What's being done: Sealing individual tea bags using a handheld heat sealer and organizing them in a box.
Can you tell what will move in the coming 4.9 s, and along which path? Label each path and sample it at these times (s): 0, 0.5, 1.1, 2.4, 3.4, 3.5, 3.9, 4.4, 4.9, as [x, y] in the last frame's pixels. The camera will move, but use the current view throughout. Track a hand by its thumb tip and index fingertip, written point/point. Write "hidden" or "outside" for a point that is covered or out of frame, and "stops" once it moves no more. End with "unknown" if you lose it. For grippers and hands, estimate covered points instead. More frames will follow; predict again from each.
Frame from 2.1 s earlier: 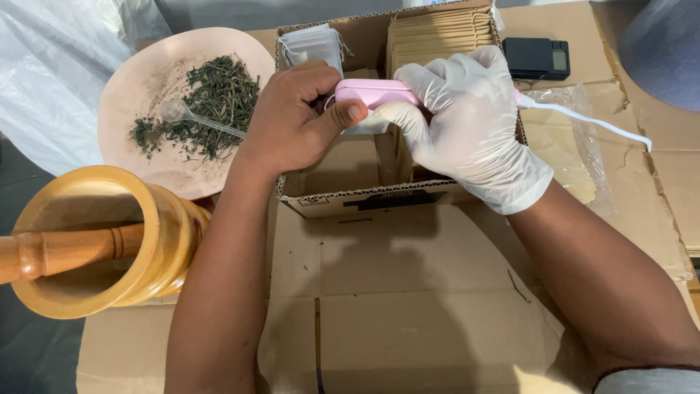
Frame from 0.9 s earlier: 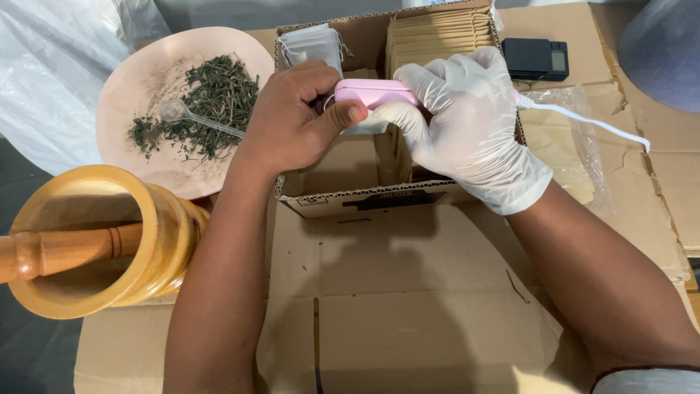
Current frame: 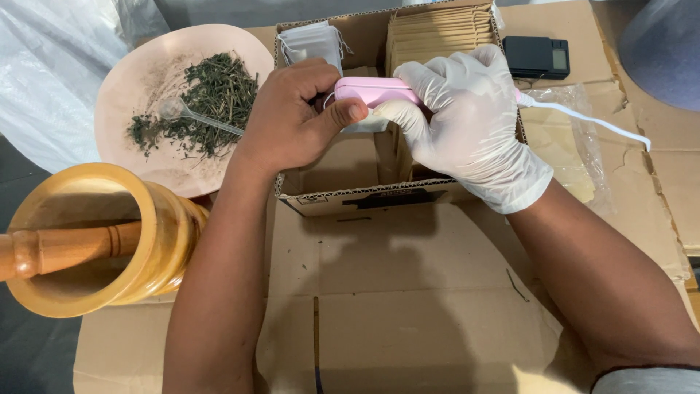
pink handheld heat sealer: [397, 90] [398, 91] [398, 91] [485, 122] [386, 242] [384, 246] [429, 245] stops
white filled tea bag: [367, 125] [369, 124] [370, 122] [373, 91] [365, 121] [368, 127] [368, 126] [366, 131] [367, 132]
left hand: [365, 106]/[320, 114] [365, 105]/[319, 114] [365, 106]/[320, 115] [361, 113]/[353, 106] [357, 145]/[332, 137] [358, 150]/[336, 140] [365, 158]/[340, 138] [369, 153]/[338, 141] [370, 153]/[338, 140]
right hand: [380, 100]/[404, 87] [380, 100]/[404, 90] [380, 99]/[405, 92] [459, 188]/[454, 128] [431, 205]/[379, 209] [376, 266]/[376, 234] [393, 180]/[369, 157] [404, 136]/[370, 114] [404, 134]/[378, 128]

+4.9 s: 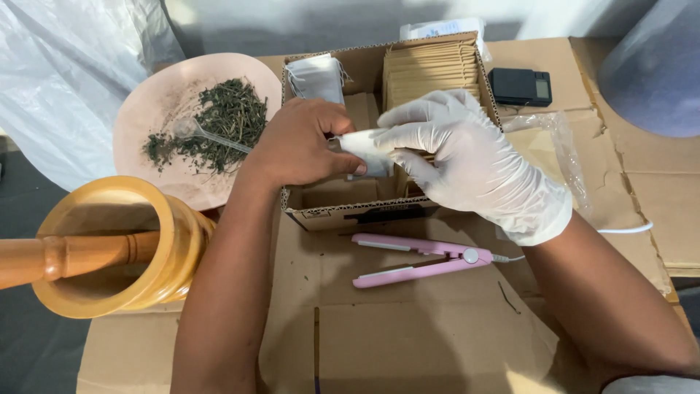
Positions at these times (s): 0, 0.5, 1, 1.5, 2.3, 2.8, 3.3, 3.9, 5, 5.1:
white filled tea bag: [366, 151] [371, 130] [385, 139] [390, 146] [405, 180] [417, 192] [402, 222] [405, 222] [385, 175] [382, 174]
left hand: [369, 170]/[340, 158] [362, 142]/[355, 108] [367, 150]/[369, 100] [375, 160]/[377, 115] [396, 196]/[400, 165] [402, 202]/[405, 172] [379, 231]/[393, 207] [392, 228]/[384, 221] [373, 179]/[364, 178] [371, 178]/[362, 179]
right hand: [400, 153]/[377, 148] [406, 142]/[382, 133] [424, 139]/[398, 130] [426, 138]/[405, 132] [435, 179]/[420, 177] [449, 191]/[431, 185] [447, 238]/[422, 232] [438, 233]/[421, 237] [425, 187]/[401, 168] [426, 189]/[401, 172]

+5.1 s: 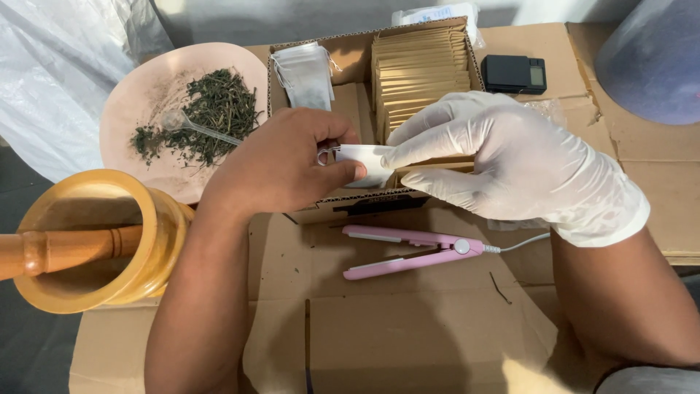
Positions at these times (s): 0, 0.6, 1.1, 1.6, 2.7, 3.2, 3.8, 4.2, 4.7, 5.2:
white filled tea bag: [366, 165] [362, 168] [353, 124] [355, 141] [358, 129] [358, 130] [364, 114] [364, 132] [367, 136] [373, 122]
left hand: [357, 169]/[348, 171] [354, 168]/[351, 161] [349, 160]/[350, 105] [348, 161]/[358, 125] [362, 162]/[354, 115] [358, 165]/[354, 121] [358, 163]/[352, 122] [358, 158]/[362, 118] [357, 153]/[365, 110] [397, 140]/[406, 108]
right hand: [410, 181]/[384, 163] [385, 174]/[364, 171] [399, 153]/[356, 124] [376, 152]/[345, 147] [368, 147]/[355, 129] [367, 144]/[359, 128] [366, 138]/[351, 128] [367, 137]/[359, 133] [374, 131]/[361, 125] [451, 115]/[431, 96]

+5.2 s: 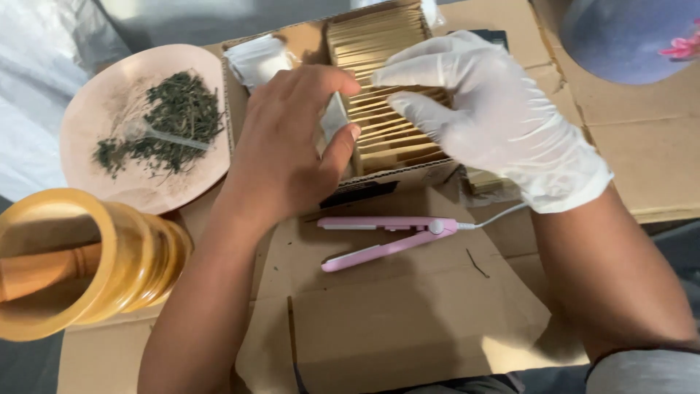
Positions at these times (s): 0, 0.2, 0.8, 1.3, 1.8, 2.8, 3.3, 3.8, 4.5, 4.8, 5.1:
kraft paper pouch: hidden hidden [472, 123] [472, 123] [472, 123] [497, 139] [499, 143] [450, 85] [300, 30] [292, 28] [289, 35]
left hand: [347, 130]/[350, 97] [402, 140]/[404, 120] [472, 168]/[463, 185] [490, 167]/[484, 193] [484, 165]/[479, 177] [485, 145]/[492, 150] [508, 138]/[499, 82] [391, 134]/[355, 36] [270, 23]/outside [257, 22]/[215, 4] [261, 52]/outside
right hand: [398, 100]/[376, 82] [462, 96]/[447, 82] [517, 138]/[501, 125] [508, 135]/[501, 114] [511, 131]/[504, 112] [522, 110]/[517, 115] [531, 117]/[541, 118] [494, 63]/[510, 41] [347, 74]/outside [335, 64]/outside [330, 46]/outside

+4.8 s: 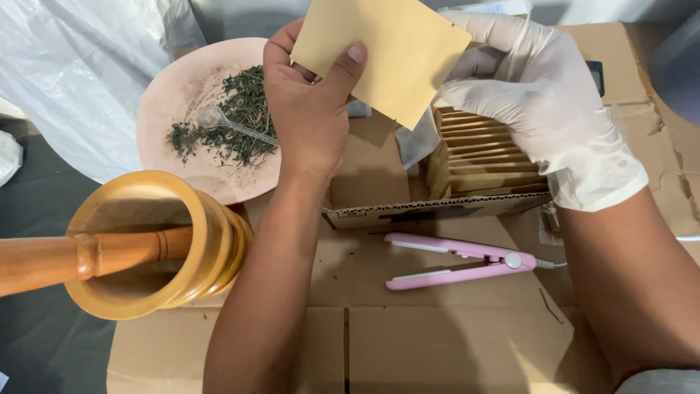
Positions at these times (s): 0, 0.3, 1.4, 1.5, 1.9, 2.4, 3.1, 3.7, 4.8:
kraft paper pouch: [380, 53] [377, 59] [366, 106] [365, 102] [363, 108] [365, 101] [327, 103] [351, 93] [366, 118]
left hand: [357, 49]/[312, 28] [359, 79]/[287, 4] [419, 170]/[362, 47] [411, 155]/[360, 47] [380, 126]/[347, 49] [401, 153]/[354, 49] [314, 97]/[266, 40] [377, 124]/[324, 40] [399, 165]/[348, 56]
right hand: [440, 95]/[426, 20] [431, 75]/[425, 12] [390, 120]/[382, 41] [391, 116]/[390, 42] [401, 109]/[384, 55] [397, 110]/[380, 54] [373, 167]/[358, 128] [385, 105]/[375, 79] [390, 117]/[370, 81]

